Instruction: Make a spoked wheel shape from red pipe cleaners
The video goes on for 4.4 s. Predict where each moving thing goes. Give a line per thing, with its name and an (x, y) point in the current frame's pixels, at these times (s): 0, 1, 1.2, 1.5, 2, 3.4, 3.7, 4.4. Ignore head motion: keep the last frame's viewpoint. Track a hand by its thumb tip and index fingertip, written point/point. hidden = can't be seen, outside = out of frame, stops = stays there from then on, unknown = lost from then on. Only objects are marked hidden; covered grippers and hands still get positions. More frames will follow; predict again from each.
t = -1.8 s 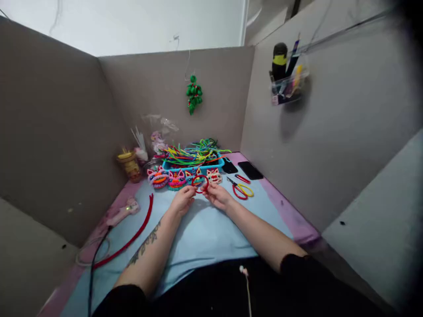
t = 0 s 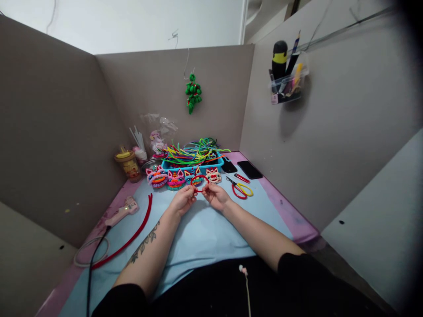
red pipe cleaner ring: (200, 184) (199, 185) (199, 184) (200, 183) (200, 182) (201, 183) (200, 184) (204, 192)

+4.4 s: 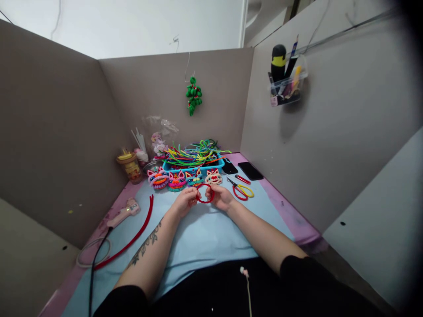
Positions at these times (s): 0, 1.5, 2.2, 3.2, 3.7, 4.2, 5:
red pipe cleaner ring: (205, 194) (203, 202) (200, 201) stops
red pipe cleaner: (135, 239) (135, 239) (135, 239) (190, 184) (184, 185) (178, 184) (192, 187)
red pipe cleaner: (137, 236) (137, 236) hidden (191, 184) (192, 178) (189, 143) hidden
left hand: (199, 192)/(197, 196) (205, 211)/(204, 203) (163, 204)/(157, 204) (191, 180)/(188, 184) (184, 181)/(183, 185) (178, 179)/(178, 183) (190, 184)/(188, 187)
right hand: (209, 185)/(210, 190) (207, 210)/(203, 196) (203, 199)/(202, 186) (198, 196)/(197, 195) (207, 184)/(209, 191) (204, 157)/(204, 158) (218, 172)/(219, 176)

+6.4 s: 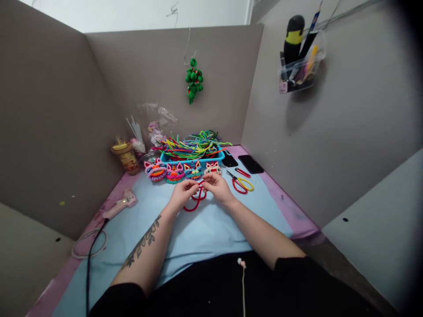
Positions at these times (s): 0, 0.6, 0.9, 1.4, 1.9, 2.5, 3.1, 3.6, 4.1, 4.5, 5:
red pipe cleaner: (192, 210) (192, 212) (195, 203) (200, 176) (196, 177) (193, 178) (192, 180) (193, 178) (193, 178) (190, 179) (180, 184)
left hand: (200, 187)/(199, 186) (202, 188)/(201, 189) (201, 189)/(199, 186) (189, 181)/(184, 172) (189, 178)/(186, 169) (180, 174)/(181, 171) (169, 171)/(177, 170) (177, 173)/(181, 172) (175, 173)/(179, 173) (173, 173)/(176, 173) (161, 175)/(165, 174)
right hand: (202, 184)/(204, 179) (202, 184)/(202, 182) (207, 181)/(208, 181) (218, 169)/(220, 173) (210, 173)/(213, 177) (206, 176)/(208, 180) (207, 176)/(209, 180) (207, 175)/(210, 179) (207, 177)/(209, 181) (204, 179)/(206, 183) (213, 157)/(213, 156)

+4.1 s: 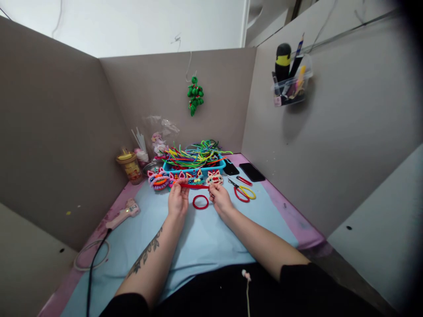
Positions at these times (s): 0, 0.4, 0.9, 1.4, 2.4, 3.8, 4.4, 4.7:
red pipe cleaner: (195, 187) (193, 187) (183, 192) (187, 197) (192, 226) (189, 213) (191, 198) (194, 201)
red pipe cleaner: hidden hidden hidden (205, 159) (215, 220) (211, 193) (208, 189) (201, 191)
left hand: (178, 182)/(181, 182) (176, 182)/(179, 181) (165, 184)/(168, 183) (176, 184)/(178, 185) (210, 206)/(210, 217) (195, 188)/(196, 188) (202, 196)/(201, 197) (193, 190)/(188, 192)
right hand: (209, 186)/(211, 189) (206, 187)/(208, 191) (215, 166)/(215, 165) (211, 159)/(210, 162) (212, 192)/(213, 192) (224, 177)/(227, 178) (216, 185)/(220, 185) (208, 191)/(212, 192)

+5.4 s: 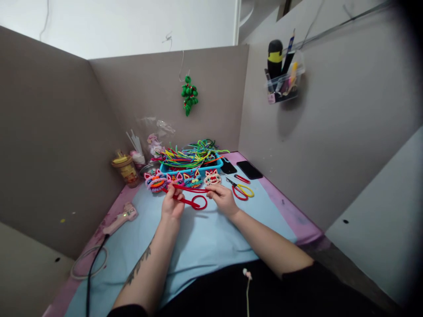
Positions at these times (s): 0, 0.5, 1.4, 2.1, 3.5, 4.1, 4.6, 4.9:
red pipe cleaner: (187, 203) (184, 201) (183, 201) (187, 213) (192, 229) (204, 195) (203, 194) (199, 210)
red pipe cleaner: (192, 189) (190, 190) (189, 190) (183, 188) (190, 230) (206, 194) (206, 194) (203, 197)
left hand: (174, 182)/(173, 185) (176, 184)/(174, 188) (175, 184)/(173, 182) (185, 187)/(190, 192) (203, 193)/(206, 212) (208, 200)/(203, 199) (203, 195)/(202, 198) (205, 196)/(207, 201)
right hand: (208, 193)/(205, 190) (206, 194)/(205, 195) (204, 196)/(205, 199) (204, 196)/(204, 199) (204, 199)/(206, 200) (209, 189)/(210, 190) stops

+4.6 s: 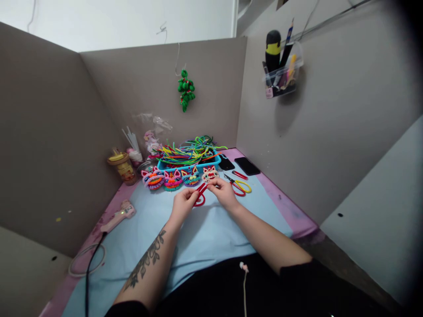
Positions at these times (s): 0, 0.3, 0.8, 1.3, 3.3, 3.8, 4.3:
red pipe cleaner: (200, 190) (197, 206) (197, 205) (199, 205) hidden (180, 178) (183, 181)
red pipe cleaner: (203, 190) (201, 193) (199, 199) (200, 197) hidden (181, 176) (184, 180)
red and yellow scissors: (238, 185) (238, 185) (238, 185) (238, 185) hidden (219, 166) hidden

